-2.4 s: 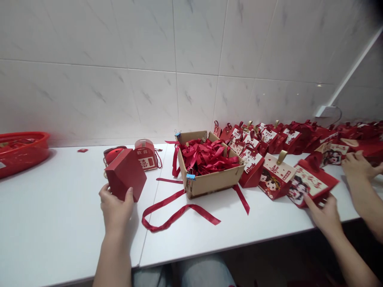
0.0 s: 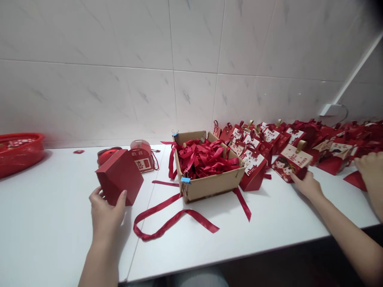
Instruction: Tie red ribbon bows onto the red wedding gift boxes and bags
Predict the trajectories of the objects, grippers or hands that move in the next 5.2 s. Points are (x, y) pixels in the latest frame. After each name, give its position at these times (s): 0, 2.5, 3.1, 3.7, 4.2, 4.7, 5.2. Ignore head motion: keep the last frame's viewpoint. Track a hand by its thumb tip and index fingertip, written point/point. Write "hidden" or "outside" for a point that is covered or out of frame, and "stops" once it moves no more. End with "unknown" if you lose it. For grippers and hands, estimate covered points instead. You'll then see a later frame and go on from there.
plain red gift box: (120, 176) (131, 181) (142, 199) (145, 209) (137, 200) stops
illustrated gift box with gold handle: (292, 163) hidden (272, 156) stops
cardboard box of red ribbons: (208, 166) (208, 166) (208, 166) (201, 167) (208, 179) (204, 180) (209, 181)
left hand: (127, 191)/(103, 185) (131, 196)/(107, 184) (129, 201)/(123, 194) (134, 206)/(125, 210) (134, 205)/(99, 209) (198, 233)/(192, 227) (182, 233)/(189, 235)
right hand: (289, 173)/(300, 173) (272, 126)/(272, 112) (210, 162)/(198, 154) (194, 174)/(203, 182) (212, 217)/(194, 228) (201, 203)/(215, 213) (191, 189)/(193, 187)

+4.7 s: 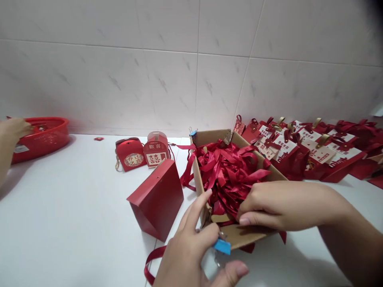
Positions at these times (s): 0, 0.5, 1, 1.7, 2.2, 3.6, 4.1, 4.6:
cardboard box of red ribbons: (238, 187) (239, 187) (237, 186) (242, 189) (245, 188) (246, 186) (249, 181) (237, 162)
dark red handle strap: hidden hidden hidden hidden hidden (298, 119) (289, 127) (268, 117)
left hand: (236, 259)/(226, 248) (212, 251)/(221, 256) (215, 247)/(226, 246) (218, 243)/(224, 247) (224, 240)/(229, 237) (226, 235)/(226, 239) (222, 221)/(221, 193) (214, 179)/(192, 150)
right hand: (240, 220)/(254, 232) (215, 192)/(216, 189) (213, 194)/(217, 189) (224, 148)/(225, 153) (263, 149)/(259, 138) (312, 122)/(292, 110) (291, 133)/(292, 131) (280, 126)/(277, 123)

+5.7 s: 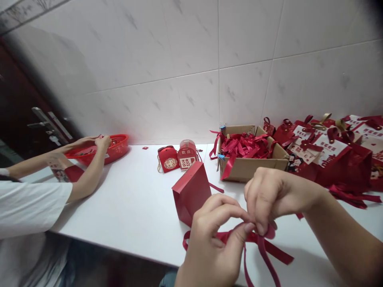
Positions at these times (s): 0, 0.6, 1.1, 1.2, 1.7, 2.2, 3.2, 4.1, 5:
plain red gift box: (191, 192) (191, 192) (209, 205) (212, 209) (213, 210) (214, 211) (215, 210) (212, 208) (206, 212)
dark red handle strap: (263, 249) (272, 266) (205, 220) (206, 219) (210, 218) (210, 219) (210, 220) (203, 209) (172, 197)
left hand: (251, 222)/(258, 227) (197, 193)/(161, 168) (204, 191)/(203, 189) (207, 191)/(206, 193) (207, 192)/(207, 198) (207, 192)/(206, 199) (206, 193)/(207, 198) (211, 224)/(191, 175) (177, 200)/(150, 193)
right hand: (262, 224)/(261, 237) (268, 243)/(268, 251) (215, 198)/(212, 198) (212, 196)/(210, 196) (214, 194)/(213, 195) (213, 194)/(212, 193) (213, 193)/(215, 194) (215, 187)/(215, 187) (210, 222)/(213, 226)

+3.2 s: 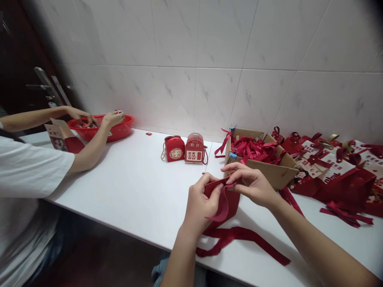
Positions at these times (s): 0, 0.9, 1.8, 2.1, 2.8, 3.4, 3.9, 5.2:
plain red gift box: (223, 203) (221, 202) (221, 203) (223, 204) (228, 217) (225, 224) (224, 225) (220, 216)
dark red handle strap: (223, 211) (216, 200) (197, 181) (197, 191) (203, 211) (209, 211) (210, 211) (207, 206)
left hand: (221, 185)/(221, 190) (223, 215)/(208, 166) (200, 186)/(182, 172) (186, 182)/(188, 173) (203, 207)/(221, 198) (207, 205)/(219, 199) (211, 205)/(223, 204) (208, 204)/(219, 204)
right hand: (228, 187)/(229, 188) (229, 181)/(231, 181) (230, 212)/(236, 216) (228, 209)/(236, 211) (225, 216)/(235, 215) (225, 214)/(236, 209) (224, 217)/(236, 213) (226, 204)/(226, 205)

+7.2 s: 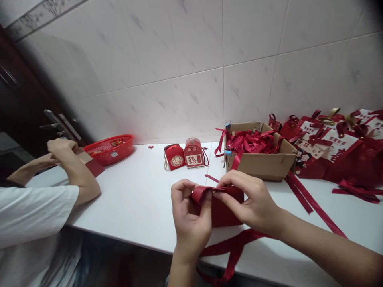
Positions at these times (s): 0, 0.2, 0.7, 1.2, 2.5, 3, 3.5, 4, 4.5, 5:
plain red gift box: (220, 207) (218, 208) (233, 195) outside outside (372, 155) (366, 153) stops
dark red handle strap: (201, 194) (200, 190) (227, 167) outside outside (374, 127) hidden hidden hidden hidden
long red satin ribbon: (236, 249) (236, 249) (236, 249) (236, 249) (236, 249) (236, 249) (236, 249) (238, 234) (242, 210) (246, 211)
red ribbon bow: (356, 191) (356, 191) (356, 191) (356, 191) (356, 191) (356, 191) (333, 203) (309, 216) (257, 236) (264, 244)
left hand: (209, 192)/(195, 187) (207, 189)/(194, 187) (215, 188)/(194, 168) (205, 191)/(207, 180) (217, 194)/(214, 192) (217, 194)/(216, 193) (212, 201)/(219, 194) (235, 260)/(232, 232) (253, 214)/(228, 189) (234, 187)/(223, 174)
right hand: (222, 193)/(222, 194) (217, 190)/(219, 192) (241, 203)/(239, 186) outside outside (360, 168)/(382, 166) unknown

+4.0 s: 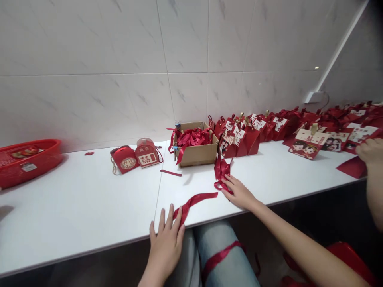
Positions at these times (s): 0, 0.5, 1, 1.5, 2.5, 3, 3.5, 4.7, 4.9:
long red satin ribbon: (185, 210) (188, 192) (192, 193) (193, 192) (195, 193) (191, 193) (194, 190) (218, 172) (214, 187)
red ribbon bow: (223, 183) (196, 205) (200, 208) (200, 208) (200, 208) (197, 210) (196, 206) (219, 177) (211, 193)
left hand: (182, 226)/(181, 210) (194, 192)/(178, 180) (182, 178)/(174, 170) (187, 180)/(177, 168) (188, 185)/(183, 172) (189, 193)/(186, 176) (190, 200)/(191, 187) (215, 181)/(219, 179) (209, 190)/(213, 189)
right hand: (223, 191)/(221, 181) (205, 214)/(193, 213) (222, 229)/(219, 230) (223, 234)/(222, 232) unknown

